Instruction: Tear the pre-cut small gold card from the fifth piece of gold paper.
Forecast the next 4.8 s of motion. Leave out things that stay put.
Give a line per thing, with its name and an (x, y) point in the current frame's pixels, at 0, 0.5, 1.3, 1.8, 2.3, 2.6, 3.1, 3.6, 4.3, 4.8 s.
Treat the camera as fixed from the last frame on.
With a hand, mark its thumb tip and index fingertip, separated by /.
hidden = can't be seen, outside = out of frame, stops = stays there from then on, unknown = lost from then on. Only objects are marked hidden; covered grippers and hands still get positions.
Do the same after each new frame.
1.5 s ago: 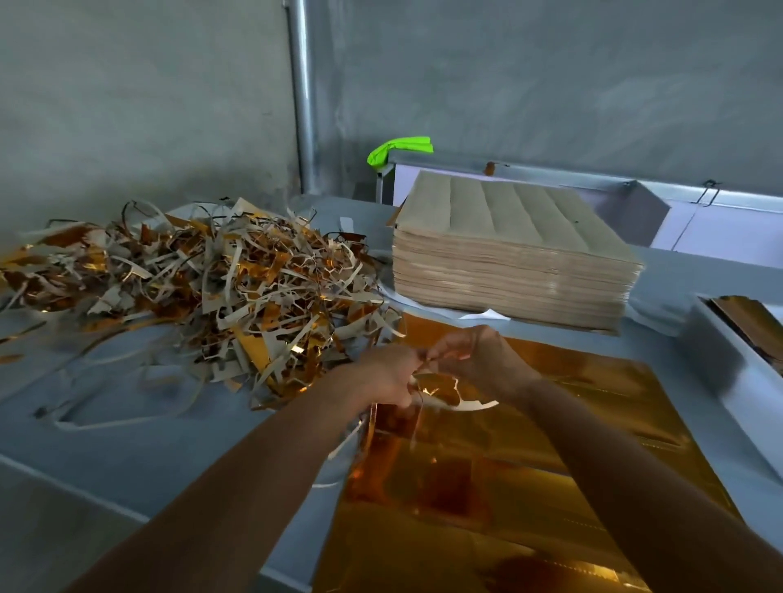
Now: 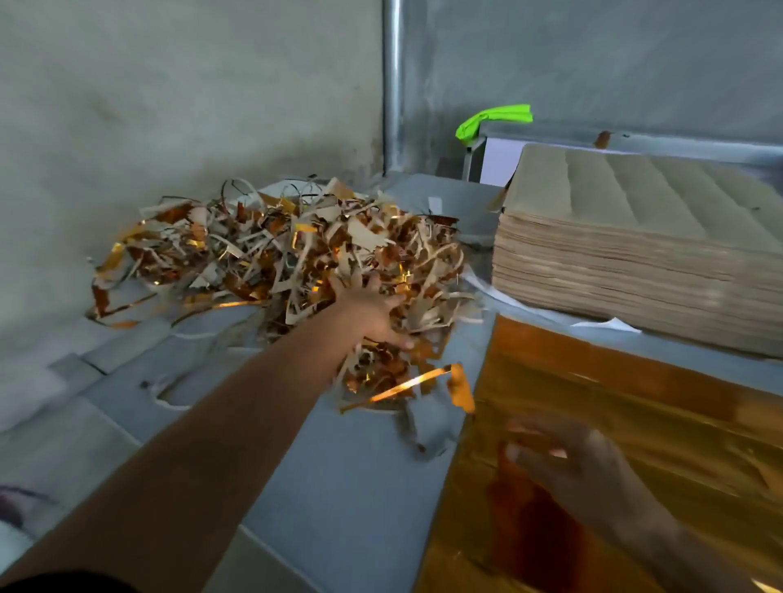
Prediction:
large pre-cut gold paper sheet: (636, 471) (636, 471) (611, 479) (604, 478) (590, 487) (582, 478) (569, 477) (567, 476) (549, 463) (543, 456)
pile of gold and beige paper scraps: (306, 269) (297, 259) (554, 369) stops
left hand: (415, 346)/(403, 292) (403, 332)/(399, 263) (640, 576)/(621, 474) (649, 563)/(611, 454) outside outside outside outside outside (757, 526)/outside

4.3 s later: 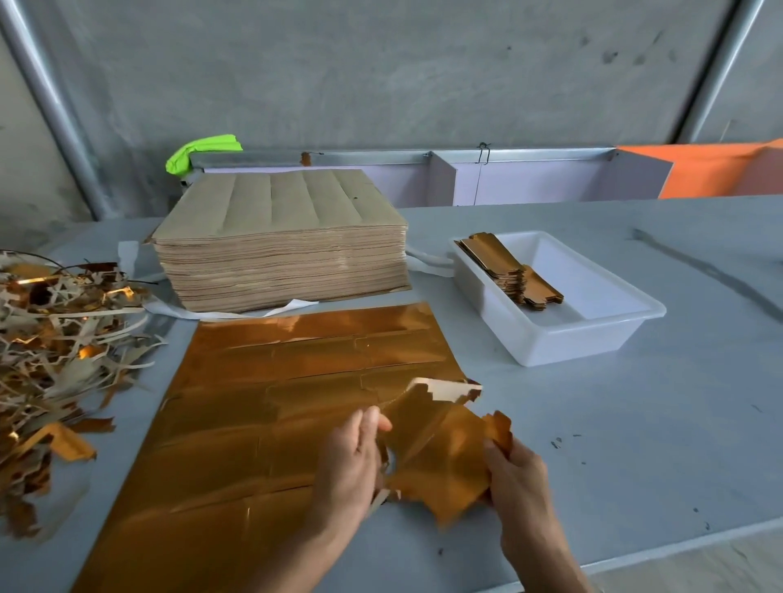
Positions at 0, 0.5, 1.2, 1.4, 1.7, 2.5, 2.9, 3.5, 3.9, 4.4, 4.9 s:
large pre-cut gold paper sheet: (281, 434) (273, 432) (270, 433) (266, 432) (276, 430) (279, 433) (264, 435) (271, 436) (269, 434) (274, 430) (239, 435)
bunch of small gold cards: (455, 462) (479, 459) (485, 441) (436, 439) (427, 435) (419, 460) (427, 420) (471, 438) (504, 417) (421, 392) (428, 399)
left hand: (372, 405)/(392, 424) (322, 397)/(351, 418) (312, 386)/(344, 402) (313, 376)/(346, 389) (363, 406)/(394, 428) (445, 376)/(421, 394) (359, 364)/(363, 372) (349, 383)/(357, 391) (354, 386)/(361, 371) (377, 384)/(386, 389) (309, 330)/(305, 327)
right hand: (483, 444)/(470, 457) (512, 436)/(501, 436) (529, 415)/(521, 441) (470, 402)/(456, 419) (451, 383)/(437, 401) (429, 425)/(426, 423) (427, 446)/(426, 431) (496, 410)/(496, 418) (549, 388)/(534, 388) (399, 361)/(422, 360) (441, 386)/(439, 390)

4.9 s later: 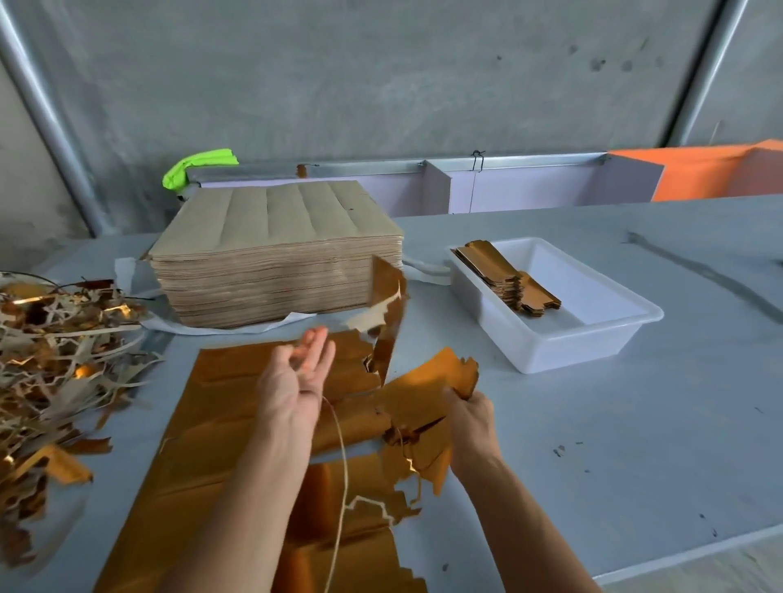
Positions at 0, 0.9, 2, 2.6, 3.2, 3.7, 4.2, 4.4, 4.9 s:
large pre-cut gold paper sheet: (239, 452) (262, 450) (248, 438) (245, 444) (255, 437) (256, 425) stops
bunch of small gold cards: (428, 410) (508, 388) (417, 371) (382, 389) (381, 377) (382, 358) (388, 368) (387, 368) (394, 357)
left hand: (307, 344)/(303, 341) (374, 393)/(341, 363) (330, 405)/(322, 408) (333, 403)/(328, 398) (375, 411)/(361, 372) (345, 405)/(364, 391) (373, 411)/(369, 394) (364, 411)/(368, 400) (360, 410)/(372, 395)
right hand: (441, 396)/(439, 401) (531, 364)/(518, 368) (422, 359)/(407, 338) (367, 416)/(364, 384) (393, 374)/(376, 371) (398, 357)/(383, 355) (400, 368)/(381, 357) (398, 373)/(382, 360) (407, 361)/(389, 357)

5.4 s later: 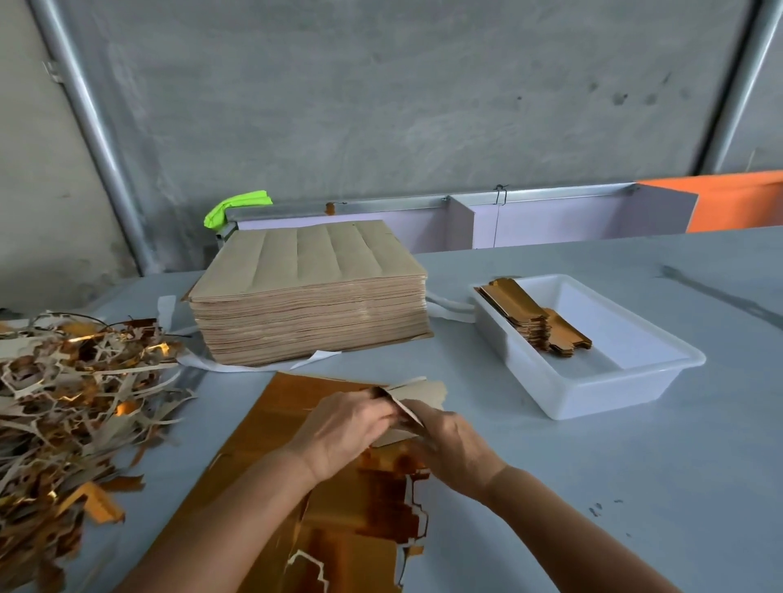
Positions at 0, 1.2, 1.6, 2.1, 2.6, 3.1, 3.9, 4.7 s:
large pre-cut gold paper sheet: (324, 495) (340, 461) (286, 438) (350, 450) (348, 458) (361, 471) (344, 469) (320, 529)
bunch of small gold cards: (407, 412) (472, 335) (426, 367) (476, 373) (456, 391) (451, 400) (448, 380) (534, 450)
left hand: (399, 412)/(410, 400) (369, 382)/(376, 382) (401, 366)/(413, 361) (334, 349)/(340, 343) (431, 361)/(424, 332) (429, 350)/(417, 361) (409, 365)/(397, 399) (414, 469)/(406, 403)
right hand: (397, 430)/(391, 406) (490, 353)/(470, 344) (409, 380)/(408, 361) (484, 366)/(478, 366) (451, 366)/(443, 376) (443, 369)/(439, 386) (451, 366)/(454, 360) (517, 447)/(524, 435)

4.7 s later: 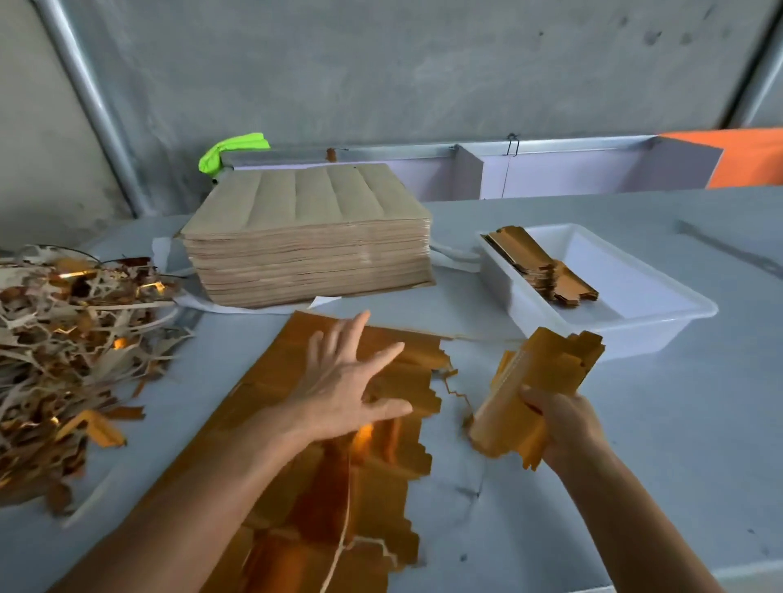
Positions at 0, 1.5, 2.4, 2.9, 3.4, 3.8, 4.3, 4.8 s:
large pre-cut gold paper sheet: (318, 459) (300, 412) (311, 376) (292, 399) (297, 399) (304, 405) (328, 381) (292, 392)
bunch of small gold cards: (532, 394) (495, 415) (487, 461) (507, 473) (420, 428) (428, 428) (462, 470) (493, 456)
left hand: (412, 406)/(406, 345) (409, 419)/(392, 437) (295, 380)/(315, 394) (385, 437)/(369, 431) (380, 390)/(390, 390) (379, 394)/(402, 402) (288, 345)/(314, 351) (405, 427)/(385, 365)
right hand: (516, 390)/(523, 379) (485, 428)/(474, 420) (482, 442)/(479, 447) (503, 450)/(507, 452) (421, 416)/(402, 418) (416, 417)/(402, 431) (463, 456)/(453, 465) (486, 443)/(497, 448)

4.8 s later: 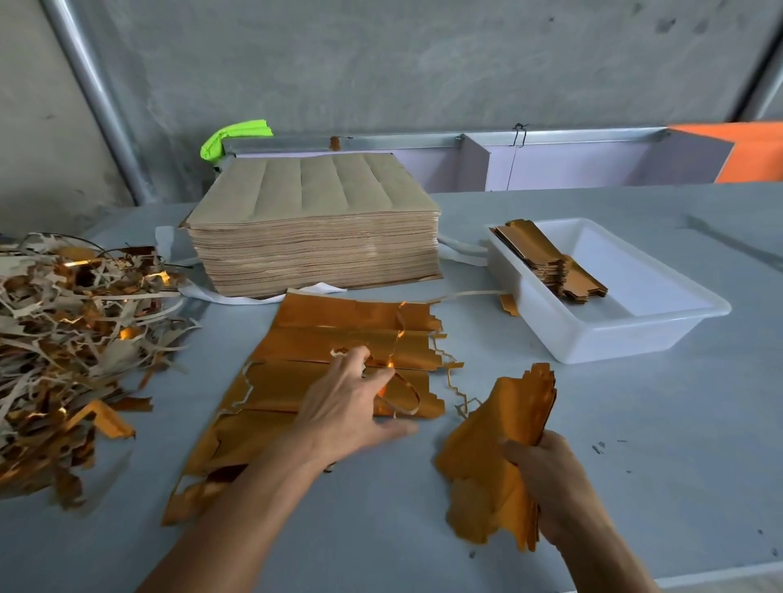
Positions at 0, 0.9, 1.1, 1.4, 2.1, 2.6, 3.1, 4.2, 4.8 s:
large pre-cut gold paper sheet: (300, 385) (298, 389) (298, 386) (331, 417) (309, 395) (333, 418) (365, 407) (390, 373) (318, 384)
bunch of small gold cards: (502, 452) (485, 411) (485, 409) (526, 416) (482, 415) (453, 393) (502, 414) (570, 423) (556, 423)
left hand: (413, 422)/(393, 359) (424, 374)/(440, 328) (437, 388)/(451, 334) (352, 320)/(361, 333) (407, 368)/(386, 388) (420, 373)/(436, 386) (304, 342)/(321, 360) (367, 389)/(382, 388) (436, 384)/(383, 327)
right hand: (494, 439)/(507, 445) (474, 417)/(472, 396) (475, 413)/(466, 392) (516, 417)/(507, 400) (481, 422)/(469, 403) (429, 381)/(411, 396) (507, 407)/(495, 410) (581, 408)/(568, 420) (562, 400)/(553, 411)

